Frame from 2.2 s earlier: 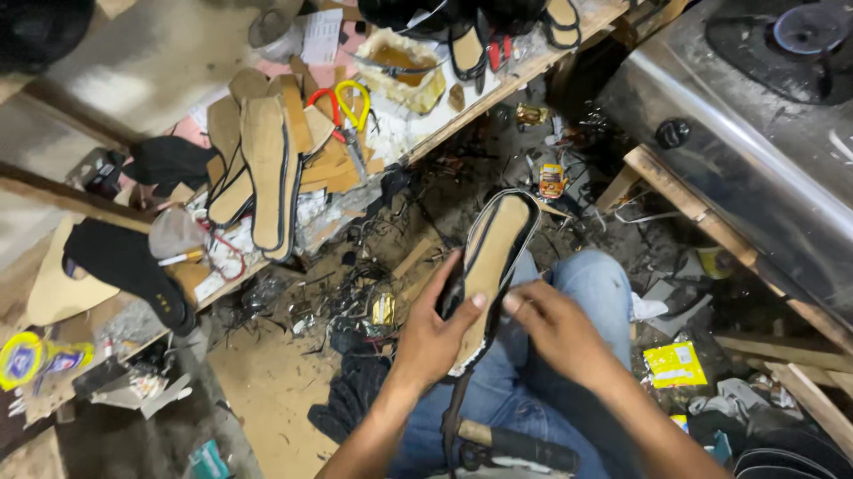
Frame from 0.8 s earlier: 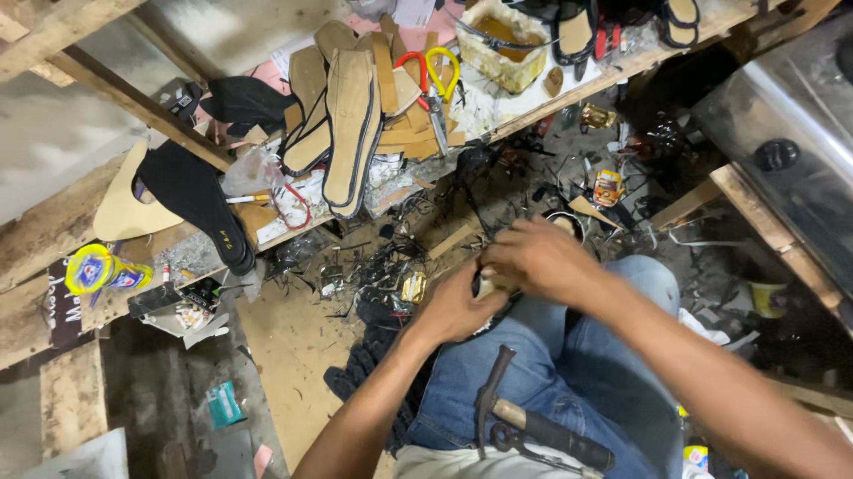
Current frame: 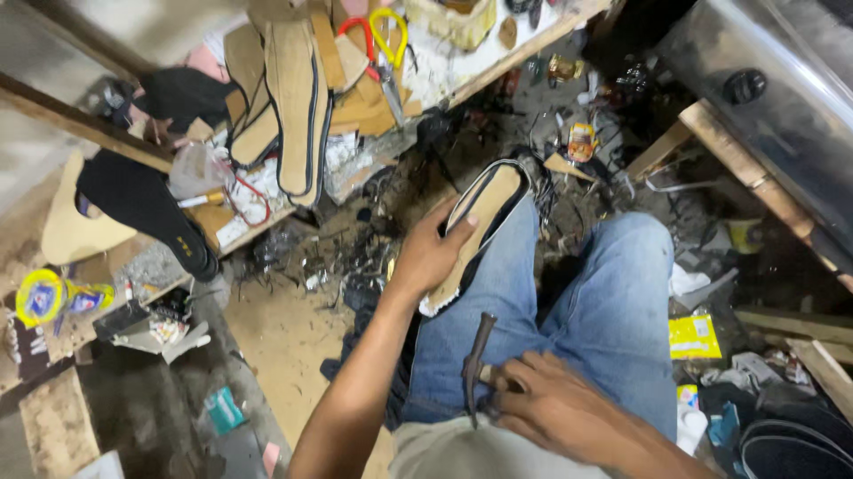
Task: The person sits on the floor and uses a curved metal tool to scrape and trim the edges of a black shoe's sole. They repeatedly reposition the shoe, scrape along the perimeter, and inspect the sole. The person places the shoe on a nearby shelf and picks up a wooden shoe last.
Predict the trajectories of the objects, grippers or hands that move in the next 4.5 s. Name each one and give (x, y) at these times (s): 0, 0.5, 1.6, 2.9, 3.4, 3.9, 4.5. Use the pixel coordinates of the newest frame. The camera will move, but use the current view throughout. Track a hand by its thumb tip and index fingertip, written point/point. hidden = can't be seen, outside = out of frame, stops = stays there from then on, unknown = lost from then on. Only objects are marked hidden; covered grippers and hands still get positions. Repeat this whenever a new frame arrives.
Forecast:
black shoe on a wooden last: (476, 233) (496, 226) (492, 235) (501, 232) (505, 234) (508, 225) (502, 227)
dark metal pincers: (523, 327) (517, 244) (521, 236) (485, 270) (489, 268) (491, 254) (515, 276)
left hand: (475, 217)/(460, 195) (484, 233)/(473, 196) (503, 203)/(491, 176) (474, 255)/(467, 218) (479, 243)/(479, 217) (486, 236)/(480, 205) (497, 223)/(478, 187)
right hand: (503, 427)/(504, 410) (531, 274)/(535, 267) (560, 249)/(556, 245) (528, 294)/(519, 275) (531, 292)/(527, 272) (535, 274)/(529, 257) (531, 299)/(533, 303)

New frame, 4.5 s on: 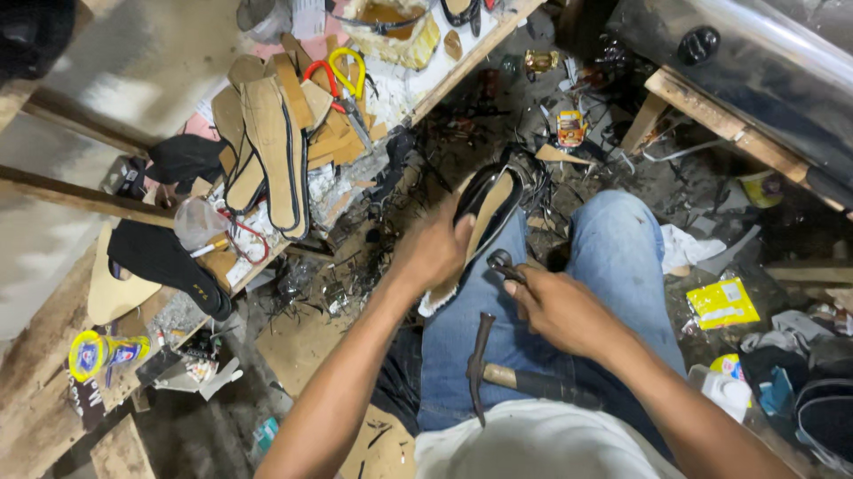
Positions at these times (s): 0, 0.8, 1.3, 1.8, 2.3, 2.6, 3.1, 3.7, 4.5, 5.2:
black shoe on a wooden last: (477, 226) (476, 226) (445, 226) (417, 259) (459, 274) (466, 236) (474, 235) (479, 235) (442, 215) (432, 257)
hammer with black-wrapped handle: (522, 381) (522, 381) (522, 381) (522, 381) (522, 381) (522, 381) (522, 381) (522, 381) (522, 381) (693, 310)
dark metal pincers: (509, 271) (530, 288) (503, 266) (390, 149) (510, 193) (505, 255) (484, 259) (597, 376) stops
left hand: (469, 224)/(450, 193) (491, 271)/(450, 167) (477, 260)/(417, 180) (354, 255)/(345, 268) (430, 323)/(410, 283) (454, 263)/(426, 225) (456, 257)/(434, 224) (465, 225)/(456, 197) (458, 226)/(414, 195) (398, 252)/(364, 237)
right hand: (512, 291)/(518, 294) (526, 298)/(504, 305) (495, 281)/(501, 288) (434, 178)/(417, 143) (504, 209)/(508, 200) (511, 266)/(514, 252) (512, 267)/(500, 252) (597, 384)/(603, 359) (479, 206)/(473, 181) (554, 320)/(547, 328)

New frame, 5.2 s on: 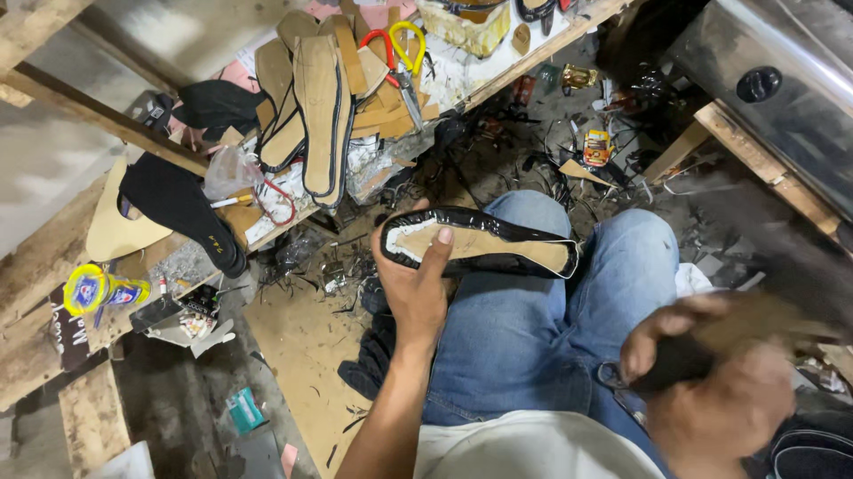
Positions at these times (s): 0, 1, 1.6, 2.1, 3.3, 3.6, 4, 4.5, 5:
black shoe on a wooden last: (480, 245) (485, 255) (481, 244) (480, 252) (534, 267) (633, 255) outside outside (689, 170)
hammer with black-wrapped handle: (726, 339) (575, 272) (578, 281) (558, 291) (533, 354) (527, 370) stops
left hand: (449, 234)/(411, 214) (459, 248)/(415, 230) (438, 232)/(397, 221) (437, 242)/(396, 231) (475, 231)/(530, 219) (521, 238)/(550, 237) (383, 271)/(395, 270) (361, 289)/(371, 285) (504, 262)/(475, 214)
right hand: (584, 328)/(572, 336) (577, 287)/(559, 313) (583, 297)/(554, 317) (565, 309)/(550, 316) (531, 338)/(593, 261) (699, 269)/(617, 257) outside outside (766, 185)/(733, 139)

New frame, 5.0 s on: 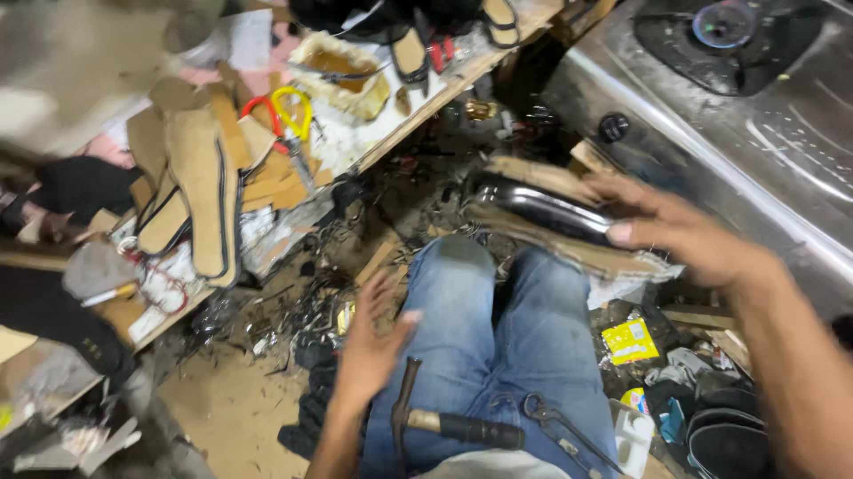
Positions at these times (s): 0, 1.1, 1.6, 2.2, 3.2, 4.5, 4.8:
black shoe on a wooden last: (560, 220) (514, 315) (508, 315) (503, 320) (509, 316) (436, 421) (422, 422)
left hand: (413, 322)/(380, 276) (467, 316)/(459, 263) (436, 297)/(443, 267) (435, 305)/(440, 269) (449, 302)/(444, 262) (412, 271)/(435, 293) (398, 279)/(420, 295)
right hand: (617, 235)/(592, 187) (463, 324)/(455, 283) (447, 326)/(450, 287) (447, 328)/(452, 292) (456, 323)/(453, 284) (483, 321)/(464, 309) (442, 326)/(439, 310)

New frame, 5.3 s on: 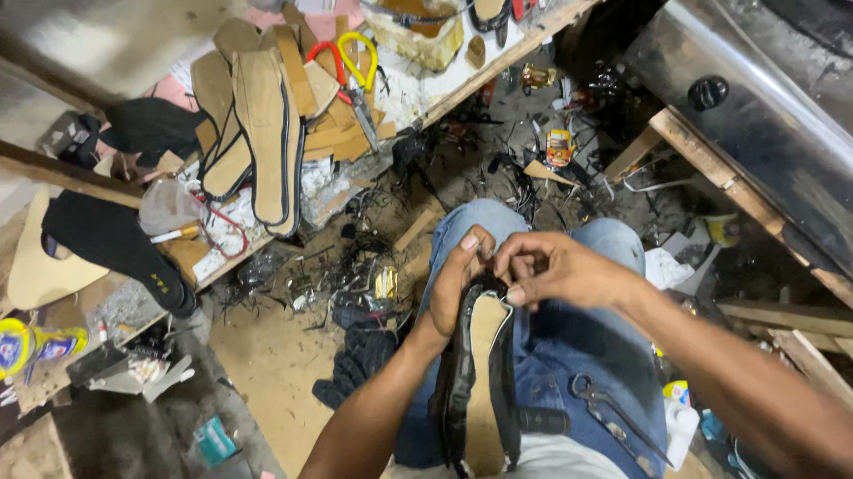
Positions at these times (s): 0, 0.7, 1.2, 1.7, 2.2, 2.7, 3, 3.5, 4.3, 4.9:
black shoe on a wooden last: (480, 375) (487, 374) (489, 381) (486, 374) (488, 385) (487, 382) (564, 290) (571, 289) (578, 285) (586, 283)
hammer with black-wrapped handle: (540, 420) (540, 420) (540, 420) (540, 420) (540, 420) (540, 420) (489, 396) (701, 327) (586, 294) (568, 289)
left hand: (469, 236)/(486, 257) (468, 234)/(485, 254) (478, 243)/(494, 261) (476, 238)/(495, 257) (476, 247)/(501, 262) (493, 319)/(499, 273) (530, 284)/(509, 234) (536, 291)/(512, 247) (540, 297)/(510, 241) (539, 294)/(512, 237)
right hand: (506, 304)/(499, 281) (505, 309)/(500, 279) (526, 290)/(519, 288) (504, 292)/(506, 276) (515, 327)/(513, 286) (583, 327)/(578, 311) (522, 417)/(523, 391) (648, 360)/(642, 324) (598, 305)/(608, 291) (557, 293)/(565, 280)

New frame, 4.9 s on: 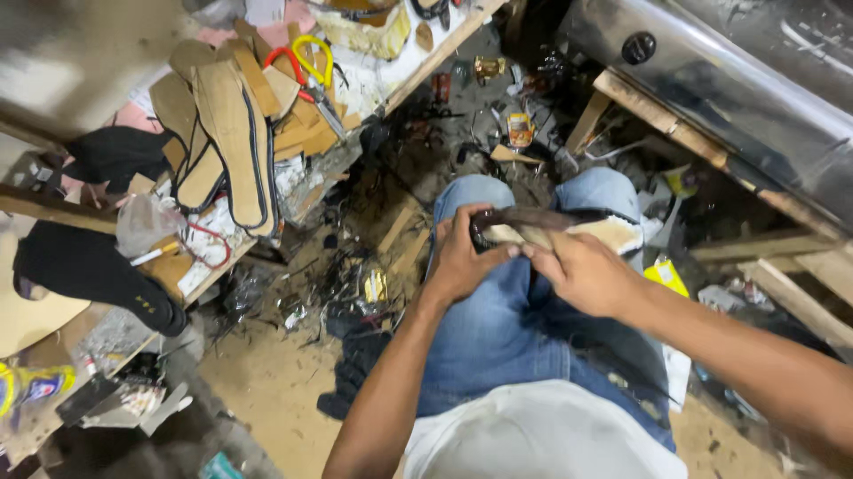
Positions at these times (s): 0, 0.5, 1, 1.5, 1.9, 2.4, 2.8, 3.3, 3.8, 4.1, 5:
black shoe on a wooden last: (560, 233) (554, 231) (564, 234) (568, 237) (585, 245) (575, 243) (576, 241) (578, 240) (598, 212) (517, 221) (441, 239)
hammer with black-wrapped handle: (544, 239) (541, 219) (567, 245) (543, 251) outside (661, 238) (631, 289) (834, 246) (512, 378) (519, 397) (519, 397)
dark metal pincers: (620, 386) (620, 386) (620, 386) (620, 386) (620, 386) (620, 386) (620, 386) (620, 386) (620, 386) (613, 371) (595, 335)
left hand: (519, 251)/(485, 203) (515, 257)/(487, 205) (518, 269)/(490, 207) (523, 260)/(491, 215) (555, 264)/(548, 209) (541, 270)/(542, 209) (540, 269)/(535, 211) (581, 276)/(586, 200) (595, 255)/(577, 181) (449, 198)/(547, 199) (359, 172)/(429, 163)
right hand: (532, 237)/(539, 228) (527, 242)/(545, 236) (561, 271)/(555, 245) (568, 258)/(561, 248) outside/(806, 223) (671, 265)/(668, 262) (620, 302)/(618, 278) (812, 266)/(759, 263) (546, 402)/(552, 377) (551, 352)/(569, 278) (590, 354)/(604, 329)

